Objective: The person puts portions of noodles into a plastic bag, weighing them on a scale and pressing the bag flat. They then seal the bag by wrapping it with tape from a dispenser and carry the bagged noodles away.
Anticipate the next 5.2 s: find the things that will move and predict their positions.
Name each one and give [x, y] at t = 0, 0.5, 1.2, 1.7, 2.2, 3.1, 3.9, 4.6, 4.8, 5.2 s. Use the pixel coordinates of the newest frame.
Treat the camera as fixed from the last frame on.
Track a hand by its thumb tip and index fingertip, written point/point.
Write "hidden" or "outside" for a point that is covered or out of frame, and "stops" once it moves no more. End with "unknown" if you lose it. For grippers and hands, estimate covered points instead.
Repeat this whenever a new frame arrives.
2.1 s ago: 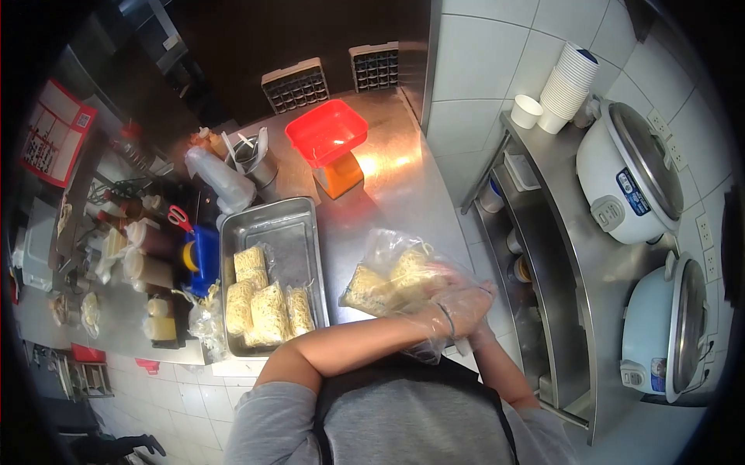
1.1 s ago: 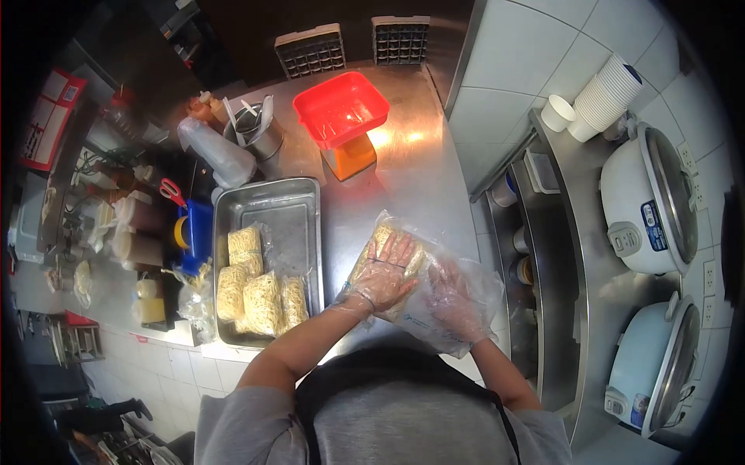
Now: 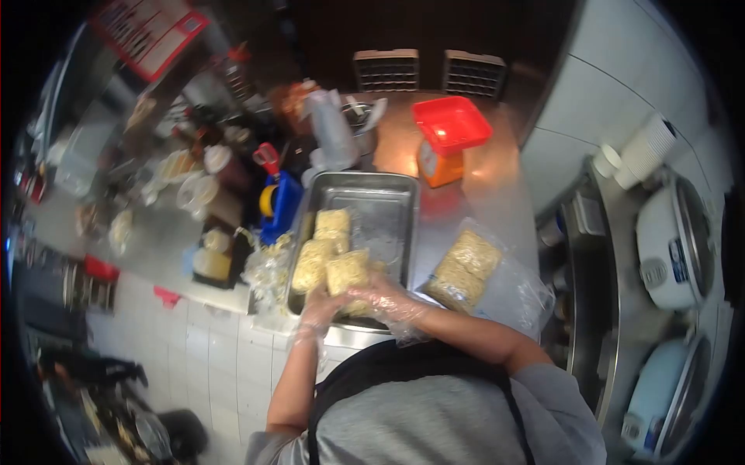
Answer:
large clear plastic bag: [489, 286] [489, 286] [502, 290] [502, 279] [498, 281] [502, 279] [489, 287] [489, 287] [486, 290] [479, 290]
wrapped noodle portion: [454, 286] [454, 286] [454, 286] [454, 286] [454, 286] [465, 297] [445, 301] stops
wrapped noodle portion: [475, 253] [475, 253] [475, 253] [475, 253] [475, 253] [471, 246] [460, 269] [464, 266] [467, 272] [467, 274]
wrapped noodle portion: [348, 272] [529, 278] [542, 331] [486, 270] [493, 284] [494, 301] [482, 310] [482, 309] [486, 311] [480, 314]
left hand: [351, 294]/[343, 277] [519, 278]/[507, 261] [559, 293]/[556, 290] [553, 313]/[553, 311] [555, 309]/[548, 309] [519, 243]/[502, 230] [466, 221]/[470, 232] [471, 222]/[471, 234] [463, 227]/[465, 239] [471, 225]/[469, 237]
right hand: [347, 293]/[347, 276] [547, 290]/[550, 264] [555, 327]/[548, 307] [508, 270]/[502, 249] [515, 282]/[502, 280] [475, 258]/[473, 239] [468, 279]/[466, 259] [471, 279]/[465, 252] [494, 296]/[495, 269] [487, 332]/[493, 305]

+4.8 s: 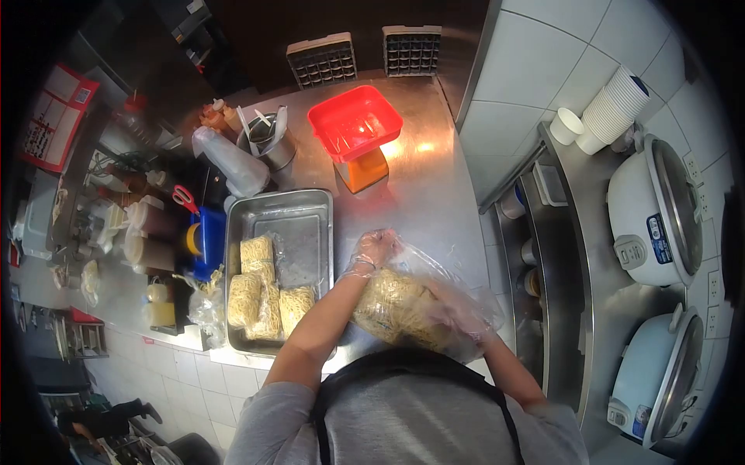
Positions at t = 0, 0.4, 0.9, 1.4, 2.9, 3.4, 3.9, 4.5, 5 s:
wrapped noodle portion: [376, 317] [379, 324] [388, 348] [409, 370] stops
wrapped noodle portion: [426, 323] [422, 328] [439, 313] [460, 333] [465, 316] [455, 272] [453, 262] [442, 261] [427, 250]
left hand: [392, 232]/[396, 245] [396, 232]/[398, 245] [428, 247]/[407, 222] [464, 310]/[473, 302] [440, 341]/[472, 300] [456, 301]/[447, 258] [463, 282]/[470, 269] [460, 298]/[469, 269] [437, 238]/[422, 225]
right hand: [426, 314]/[429, 280] [424, 351]/[431, 318] [458, 324]/[460, 305] [477, 327]/[467, 313] [477, 303]/[459, 300] [449, 316]/[453, 293] [441, 300]/[445, 280] [476, 265]/[465, 264] [420, 276]/[434, 237]

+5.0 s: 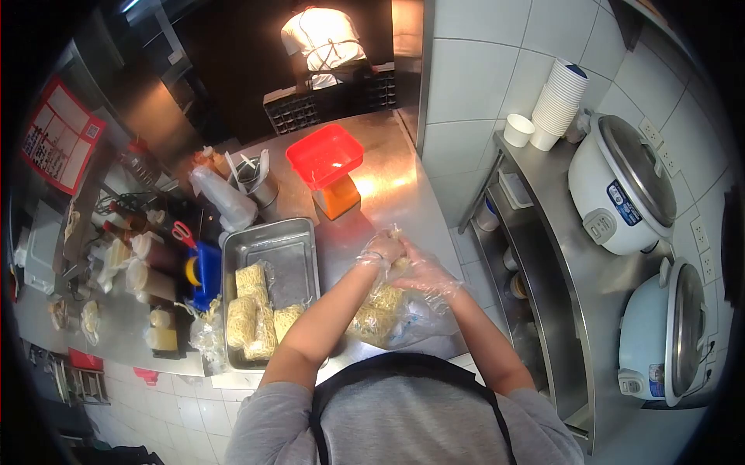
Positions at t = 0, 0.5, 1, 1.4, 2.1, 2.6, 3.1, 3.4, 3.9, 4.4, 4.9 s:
large clear plastic bag: [402, 298] [409, 306] [402, 309] [386, 306] [395, 296] [401, 295] [398, 294] [397, 290] [399, 291] [398, 285] [388, 271]
wrapped noodle portion: [371, 325] [371, 325] [371, 325] [371, 325] [371, 325] [348, 313] [362, 318] [367, 317] [379, 322] [392, 331] [385, 323]
wrapped noodle portion: [385, 298] [385, 298] [385, 298] [385, 298] [385, 298] [378, 296] [371, 296] [371, 293] [378, 293] [358, 273] [358, 273]
wrapped noodle portion: [398, 256] [447, 264] [442, 311] [406, 305] [390, 278] [387, 268] [382, 268] [380, 261] [391, 271] [377, 269] [367, 264]
left hand: [406, 244]/[393, 237] [435, 263]/[426, 261] [417, 289]/[403, 285] [432, 315]/[424, 314] [459, 325]/[465, 317] [354, 254]/[356, 259] [363, 248]/[362, 267] [373, 257]/[375, 250] [377, 259]/[374, 247] [459, 276]/[458, 255] [485, 239]/[479, 260]
right hand: [394, 276]/[402, 242] [454, 269]/[450, 262] [455, 325]/[457, 300] [412, 321]/[415, 306] [388, 295]/[376, 287] [383, 286]/[373, 276] [371, 274]/[367, 264] [379, 280]/[375, 267] [397, 280]/[401, 264] [426, 285]/[422, 278] [391, 278]/[379, 268]

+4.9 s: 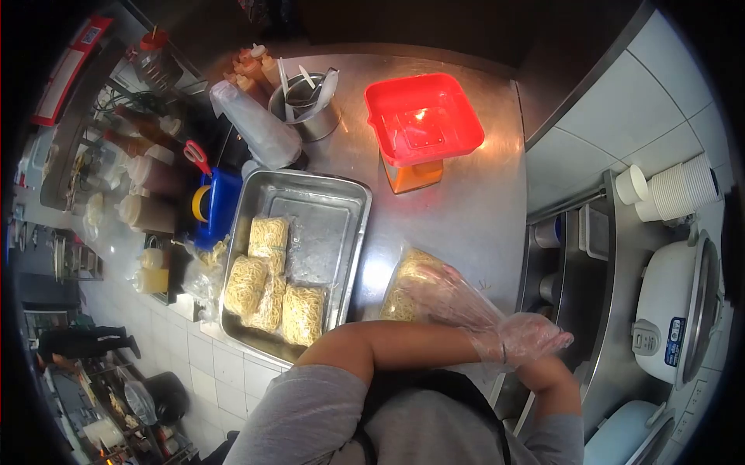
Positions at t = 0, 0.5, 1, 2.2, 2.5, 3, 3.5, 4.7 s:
large clear plastic bag: [442, 302] [455, 330] [459, 332] [448, 341] [437, 334] [426, 303] [411, 312] [411, 312]
wrapped noodle portion: [409, 339] [406, 334] [407, 327] [417, 329] [409, 289] [402, 249] stops
wrapped noodle portion: [405, 302] [435, 310] [438, 307] [442, 312] [445, 290] [438, 254] stops
wrapped noodle portion: [419, 270] [458, 284] [465, 282] [469, 288] [482, 287] [473, 259] stops
wrapped noodle portion: [246, 285] [246, 285] [246, 285] [246, 285] [246, 285] [246, 285] [246, 285] [206, 352]
left hand: [565, 342]/[544, 348] [430, 228]/[425, 216] [435, 262]/[435, 245] [443, 329]/[429, 294] [439, 297]/[437, 253] [429, 350]/[432, 308] [285, 355]/[286, 336] [156, 310]/[177, 327]
right hand: [441, 309]/[434, 292] [448, 315]/[448, 298] [453, 327]/[452, 305] [483, 349]/[496, 333] [506, 353]/[509, 342] [444, 314]/[463, 281] [404, 354]/[428, 319] [198, 372]/[198, 338]

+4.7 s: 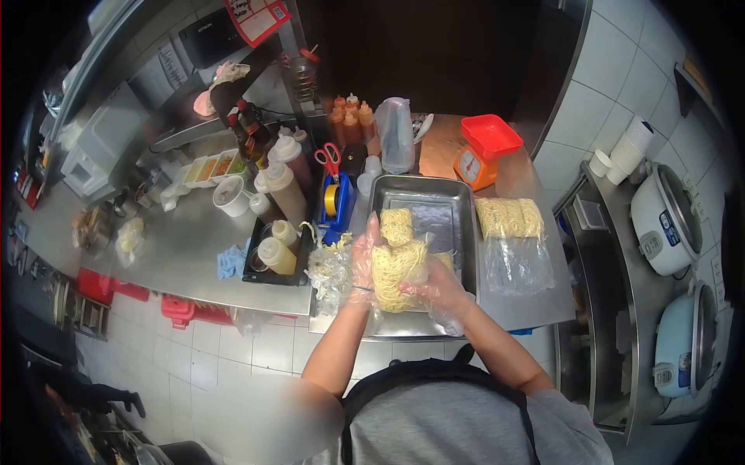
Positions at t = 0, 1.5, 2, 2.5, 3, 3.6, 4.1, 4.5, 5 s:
large clear plastic bag: [513, 246] [513, 246] [519, 246] [521, 239] [522, 235] [527, 224] [521, 231] stops
wrapped noodle portion: [399, 276] [454, 283] [548, 324] [535, 312] [537, 273] [571, 278] [542, 266] [565, 299] [516, 244]
left hand: [373, 215]/[383, 240] [454, 286]/[468, 264] [502, 289]/[510, 277] [508, 268]/[513, 262] [502, 262]/[521, 240] [502, 252]/[528, 228] [498, 254]/[511, 249] [511, 275]/[533, 250] [512, 283]/[534, 264]
right hand: [399, 289]/[396, 258] [490, 247]/[443, 257] [560, 325]/[543, 318] [546, 306]/[529, 308] [545, 263]/[527, 264] [577, 273]/[559, 268] [548, 265]/[541, 254] [575, 300]/[556, 285] [518, 254]/[526, 238]

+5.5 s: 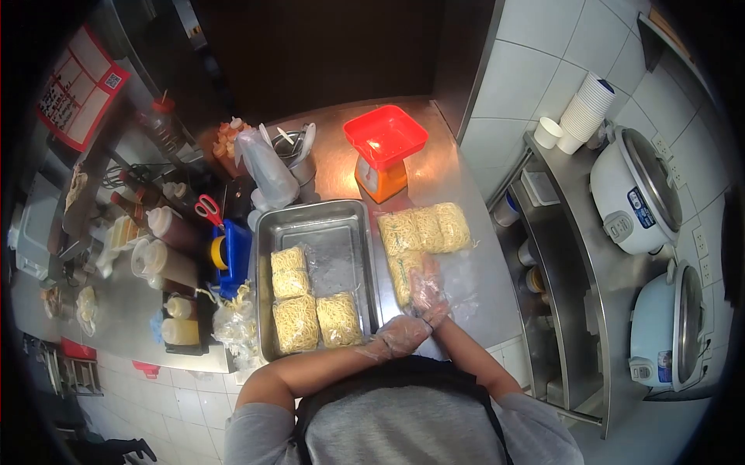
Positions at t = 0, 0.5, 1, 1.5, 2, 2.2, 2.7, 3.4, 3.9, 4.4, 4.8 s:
large clear plastic bag: [431, 262] [431, 265] [433, 269] [433, 269] [433, 269] [441, 270] [433, 262] [436, 264] [433, 260] [428, 281] [420, 287]
wrapped noodle portion: [339, 320] [339, 320] [339, 320] [342, 315] [472, 309] [525, 340] [450, 337] [438, 275] [437, 269] [435, 276] [435, 276]
left hand: [416, 333]/[443, 308] [428, 334]/[455, 317] [322, 329]/[315, 310] [329, 311]/[331, 302] [461, 309]/[456, 279] [451, 329]/[452, 305] [418, 302]/[424, 287] [441, 317]/[456, 299] [441, 322]/[462, 306] [417, 331]/[439, 308] [302, 328]/[275, 319]
right hand: [412, 271]/[425, 255] [411, 297]/[403, 273] [424, 363]/[423, 348] [340, 325]/[340, 313] [483, 320]/[516, 279] [534, 346]/[536, 321] [462, 327]/[444, 321] [443, 274]/[446, 253] [436, 259]/[448, 241] [456, 340]/[471, 319] [351, 335]/[344, 331]

